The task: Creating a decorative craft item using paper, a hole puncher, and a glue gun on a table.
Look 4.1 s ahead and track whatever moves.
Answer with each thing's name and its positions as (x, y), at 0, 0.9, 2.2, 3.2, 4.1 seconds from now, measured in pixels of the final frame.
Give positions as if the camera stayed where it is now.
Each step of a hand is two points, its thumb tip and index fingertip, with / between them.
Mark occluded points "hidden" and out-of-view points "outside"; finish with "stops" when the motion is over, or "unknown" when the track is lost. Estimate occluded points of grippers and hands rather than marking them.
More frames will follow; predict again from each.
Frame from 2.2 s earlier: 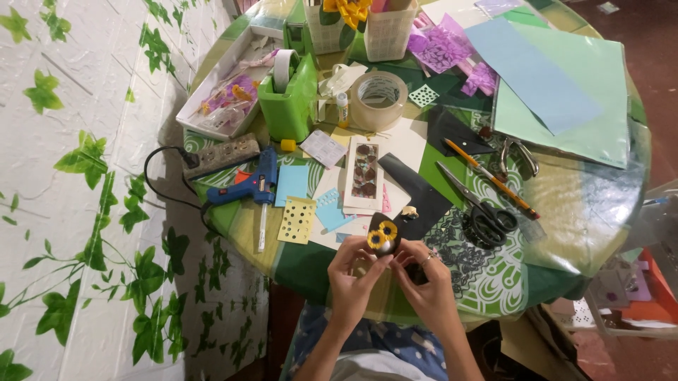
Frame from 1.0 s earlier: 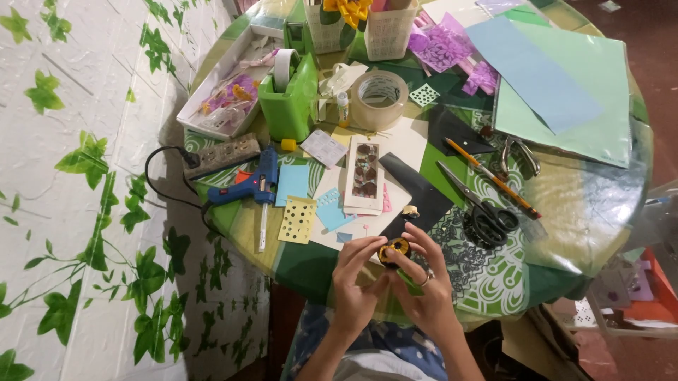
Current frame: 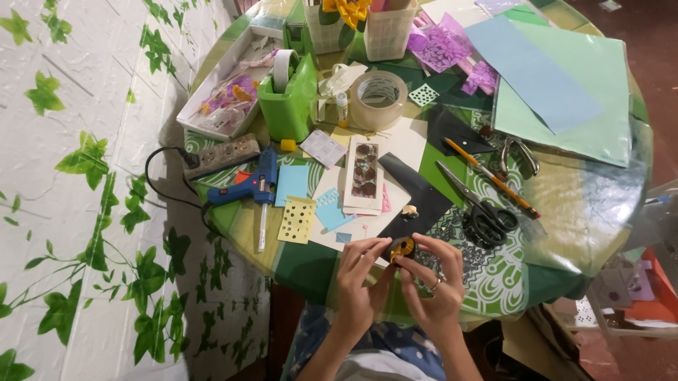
blue glue gun: (254, 184) (254, 184) (268, 196) (241, 196) (241, 191)
left hand: (396, 262)/(389, 241) (398, 275)/(383, 246) (261, 216)/(247, 203) (238, 222)/(222, 211) (229, 220)/(210, 209)
right hand: (404, 268)/(398, 256) (402, 274)/(422, 241) stops

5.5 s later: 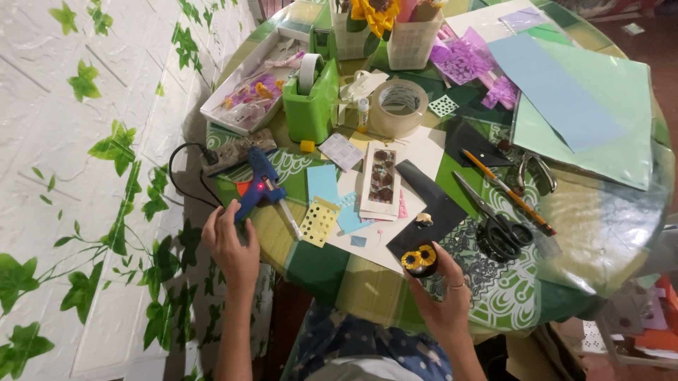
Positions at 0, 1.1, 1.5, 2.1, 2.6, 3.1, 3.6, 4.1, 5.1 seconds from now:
black paper cone with mini sunflowers: (420, 259) (457, 170) (456, 174) (426, 168) (424, 183) (428, 191) (427, 193) (431, 191) (436, 193)
left hand: (244, 219)/(237, 203) (244, 221)/(233, 204) (291, 222)/(282, 210) (434, 197)/(424, 170) (437, 205)/(424, 176) (443, 210)/(431, 182) (433, 208)/(426, 185) (439, 214)/(434, 185) (444, 217)/(440, 189)
right hand: (409, 279)/(435, 247) (442, 189)/(454, 162) (441, 195)/(450, 169) (436, 201)/(438, 172) (440, 190)/(439, 180) (441, 188)/(439, 183) (441, 191)/(441, 185) (445, 188)/(444, 189) (454, 196)/(434, 185)

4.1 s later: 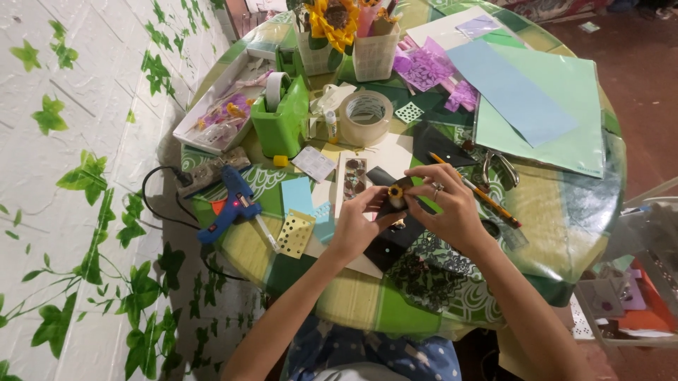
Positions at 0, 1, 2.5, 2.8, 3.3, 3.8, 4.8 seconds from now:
left hand: (405, 218)/(398, 191) (409, 221)/(403, 194) (400, 211)/(395, 186) (400, 210)/(394, 186) (401, 213)/(394, 187) (403, 218)/(401, 191) (396, 204)/(397, 189)

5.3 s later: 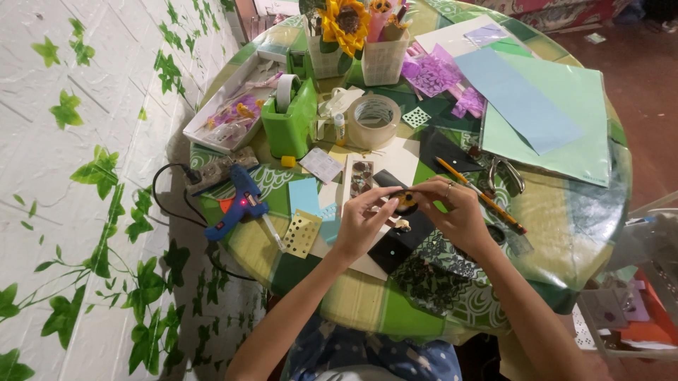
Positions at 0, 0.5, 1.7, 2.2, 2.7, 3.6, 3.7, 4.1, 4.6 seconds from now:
black paper cone with mini sunflowers: (406, 200) (410, 198) (397, 189) (411, 186) (410, 200) stops
white bookmark with dried petals: (360, 178) (360, 178) (360, 178) (360, 178) (360, 178) (361, 187) (360, 187) (361, 185) (342, 159)
left hand: (398, 201)/(401, 191) (408, 211)/(403, 188) (409, 218)/(402, 189) (398, 202)/(397, 187) (398, 203)/(400, 192) (357, 200)/(342, 169) (355, 199)/(342, 167) (352, 187)/(350, 164) (316, 168)/(320, 159)
right hand: (416, 195)/(409, 189) (423, 191)/(416, 186) (412, 202)/(404, 198) (427, 191)/(423, 186) (426, 192)/(415, 180) (458, 176)/(445, 164) (493, 168)/(481, 150) (549, 172)/(535, 156) (484, 177)/(494, 180)

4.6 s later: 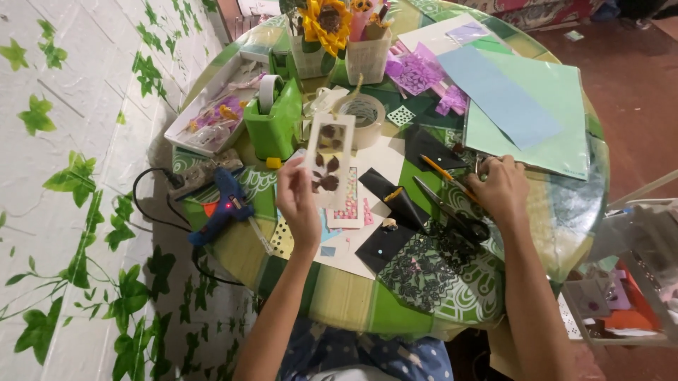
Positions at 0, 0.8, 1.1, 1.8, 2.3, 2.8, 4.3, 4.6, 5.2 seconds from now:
white bookmark with dried petals: (329, 161) (336, 143) (388, 177) (391, 162) (375, 152) (399, 171) (456, 162) stops
metal hole puncher: (480, 167) (479, 133) (477, 133) (484, 139) (475, 144) (437, 162) (500, 153) (493, 149) (486, 151)
yellow hole-punched paper: (282, 238) (282, 238) (282, 238) (282, 238) (282, 238) (282, 238) (282, 238) (282, 238) (324, 201)
left hand: (303, 171)/(307, 161) (333, 179)/(330, 166) (372, 205)/(377, 184) (371, 195)/(366, 171) (365, 190)/(355, 168) (386, 207)/(382, 181) (301, 203)/(278, 171) (282, 215)/(287, 188) (304, 195)/(305, 192)
right hand: (471, 175)/(481, 177) (503, 149)/(485, 155) (504, 146)/(479, 152) (498, 154)/(469, 134) (491, 151)/(458, 160) (419, 188)/(420, 168) (507, 144)/(498, 143) (499, 152)/(492, 135) (485, 152)/(477, 129)

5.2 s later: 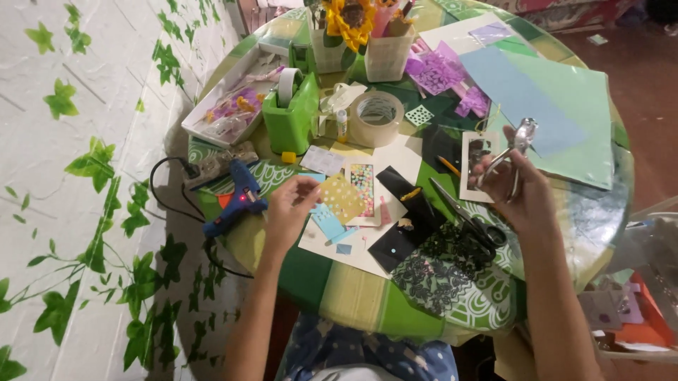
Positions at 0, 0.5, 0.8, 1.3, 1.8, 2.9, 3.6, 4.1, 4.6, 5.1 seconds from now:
metal hole puncher: (513, 155) (457, 175) (452, 179) (458, 172) (476, 176) (444, 177) (429, 189) (431, 189) stops
yellow hole-punched paper: (341, 198) (395, 168) (392, 170) (389, 175) (392, 176) (387, 171) (387, 147) (395, 147) (397, 156) (398, 158)
left hand: (319, 190)/(320, 188) (386, 153)/(381, 148) (387, 169)/(384, 147) (387, 175)/(381, 147) (390, 176)/(383, 150) (384, 176)/(378, 147) (375, 177)/(368, 136) (386, 176)/(371, 139) (400, 187)/(394, 152) (401, 185)/(395, 154)
right hand: (508, 156)/(501, 132) (454, 184)/(438, 195) (465, 179)/(430, 202) (468, 175)/(438, 187) (440, 182)/(464, 213) (444, 188)/(440, 173) (429, 197)/(430, 188) (430, 198)/(426, 191) (437, 193)/(425, 198) (437, 189)/(425, 214)

